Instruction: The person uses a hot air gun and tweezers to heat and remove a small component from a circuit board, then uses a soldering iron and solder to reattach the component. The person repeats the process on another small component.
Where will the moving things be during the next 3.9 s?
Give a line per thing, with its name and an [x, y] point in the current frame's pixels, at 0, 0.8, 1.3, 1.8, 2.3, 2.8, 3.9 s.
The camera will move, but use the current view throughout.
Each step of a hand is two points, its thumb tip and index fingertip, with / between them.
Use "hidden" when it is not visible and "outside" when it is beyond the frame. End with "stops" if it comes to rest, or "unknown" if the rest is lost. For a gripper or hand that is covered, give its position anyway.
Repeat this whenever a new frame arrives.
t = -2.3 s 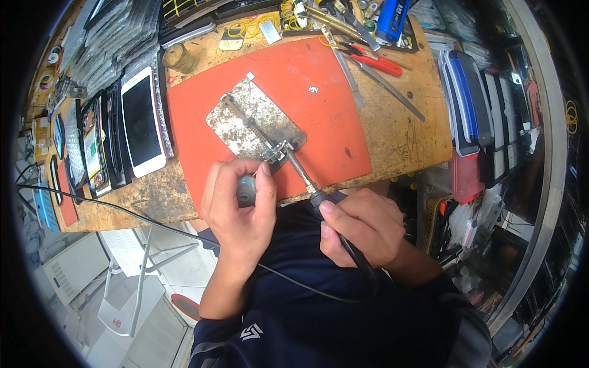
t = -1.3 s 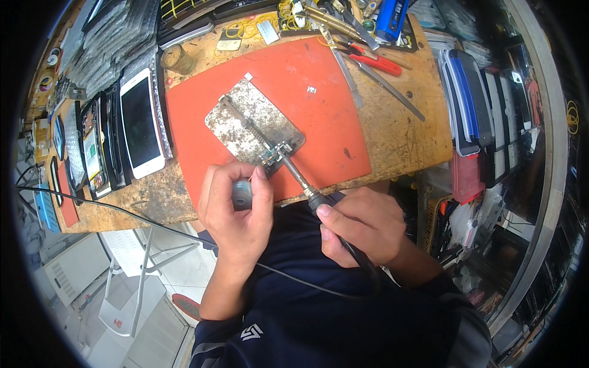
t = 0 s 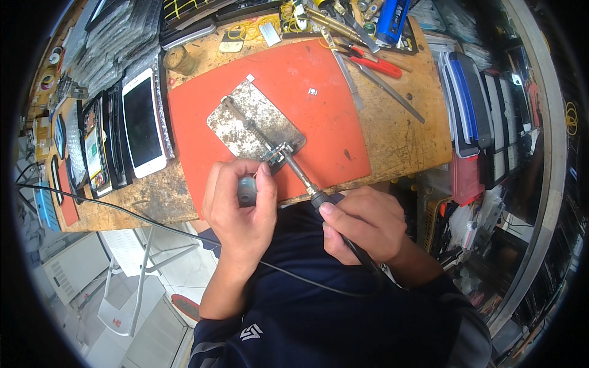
black-handled soldering iron: [322, 201] [324, 201] [328, 203] [437, 138] [434, 110] [442, 100] [442, 100]
teal spool of desoldering wick: [247, 190] [250, 191] [250, 195] [190, 198] [186, 191] [186, 174] [175, 157]
left hand: [263, 165]/[257, 170] [265, 167]/[258, 169] [268, 171]/[260, 175] [201, 173]/[198, 180] [198, 166]/[195, 172] [200, 150]/[200, 158] [191, 130]/[191, 139]
right hand: [330, 219]/[322, 205] [332, 219]/[323, 205] [334, 222]/[329, 208] [408, 153]/[422, 138] [433, 130]/[424, 103] [411, 113]/[411, 99] [362, 51]/[358, 37]

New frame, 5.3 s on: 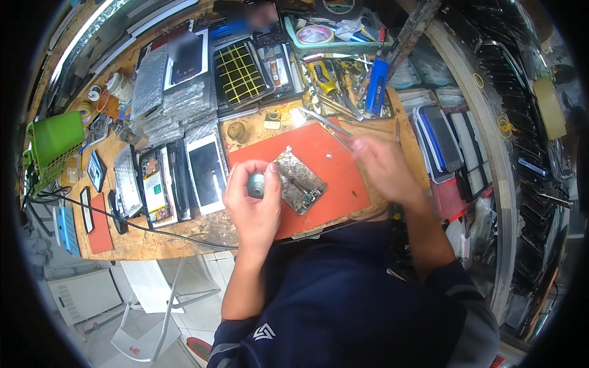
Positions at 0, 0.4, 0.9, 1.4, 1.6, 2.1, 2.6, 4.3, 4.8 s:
teal spool of desoldering wick: [256, 185] [275, 185] [283, 186] [279, 182] [274, 170] [291, 176] [291, 178] [314, 116] [314, 116]
red-handled snips: [359, 150] [324, 167] [336, 174] [342, 161] [345, 161] [341, 164] [342, 164] [364, 139] [364, 139]
left hand: [270, 164]/[266, 170] [290, 166]/[284, 169] [297, 169]/[291, 172] [292, 166]/[287, 168] [290, 156]/[285, 158] [308, 164]/[302, 165] [305, 164]/[299, 166] [288, 149]/[289, 142] unknown
right hand: [355, 146]/[351, 138] [324, 162]/[306, 167] [332, 159]/[314, 170] [341, 154]/[323, 163] [347, 153]/[329, 159] [339, 159]/[319, 167] [344, 159]/[326, 167] [411, 167]/[411, 161] [412, 162]/[412, 157]

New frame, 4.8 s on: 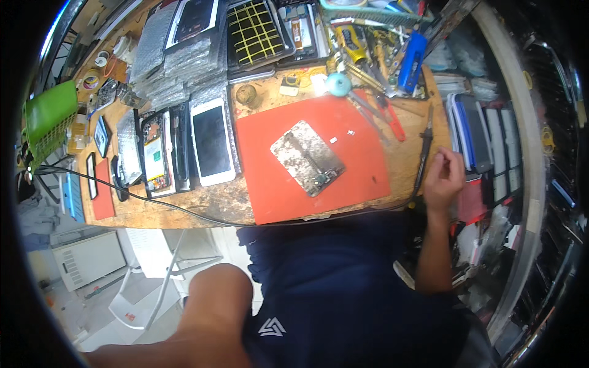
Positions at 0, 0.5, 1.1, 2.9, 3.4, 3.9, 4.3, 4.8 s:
black hot air gun: hidden hidden hidden hidden [31, 151] [61, 144] [362, 139] [345, 145]
right hand: [440, 153]/[440, 147] [446, 153]/[446, 148] [457, 149]/[459, 140] [444, 151]/[449, 143] [451, 124]/[453, 114] [302, 258]/[296, 203] [290, 161]/[312, 92] [310, 165]/[276, 138]

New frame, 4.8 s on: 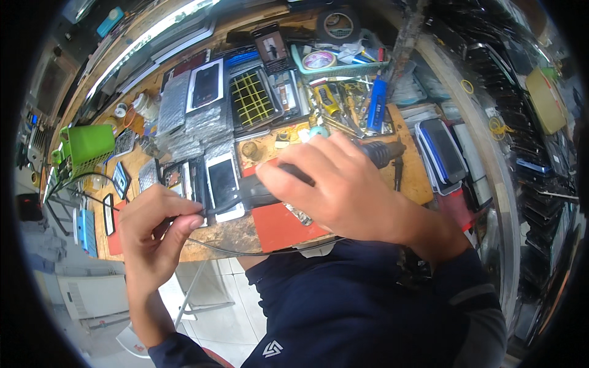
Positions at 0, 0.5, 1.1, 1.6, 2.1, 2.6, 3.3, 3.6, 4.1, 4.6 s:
metal tweezers: [345, 149] [345, 149] [345, 149] [345, 149] [345, 149] [345, 149] [369, 145] [376, 198] [367, 189] [358, 186]
black hot air gun: [313, 173] [329, 164] [333, 173] [332, 178] [280, 152] [184, 238] [222, 229] [217, 213] [213, 211] [207, 212]
left hand: [201, 216]/[197, 209] [227, 204]/[224, 191] [229, 209]/[230, 195] [233, 213]/[236, 196] [268, 218]/[254, 195] [183, 237]/[184, 221] [232, 230]/[218, 214] [235, 215]/[216, 197] [233, 212]/[212, 194] [226, 211]/[208, 196]
right hand: [294, 189]/[269, 171] [315, 178]/[293, 157] [315, 186]/[292, 167] [316, 190]/[292, 170] [265, 179]/[269, 137] [376, 139]/[375, 137] [377, 153]/[378, 147] [373, 193]/[373, 195] [363, 183]/[361, 189] [352, 177]/[350, 185]

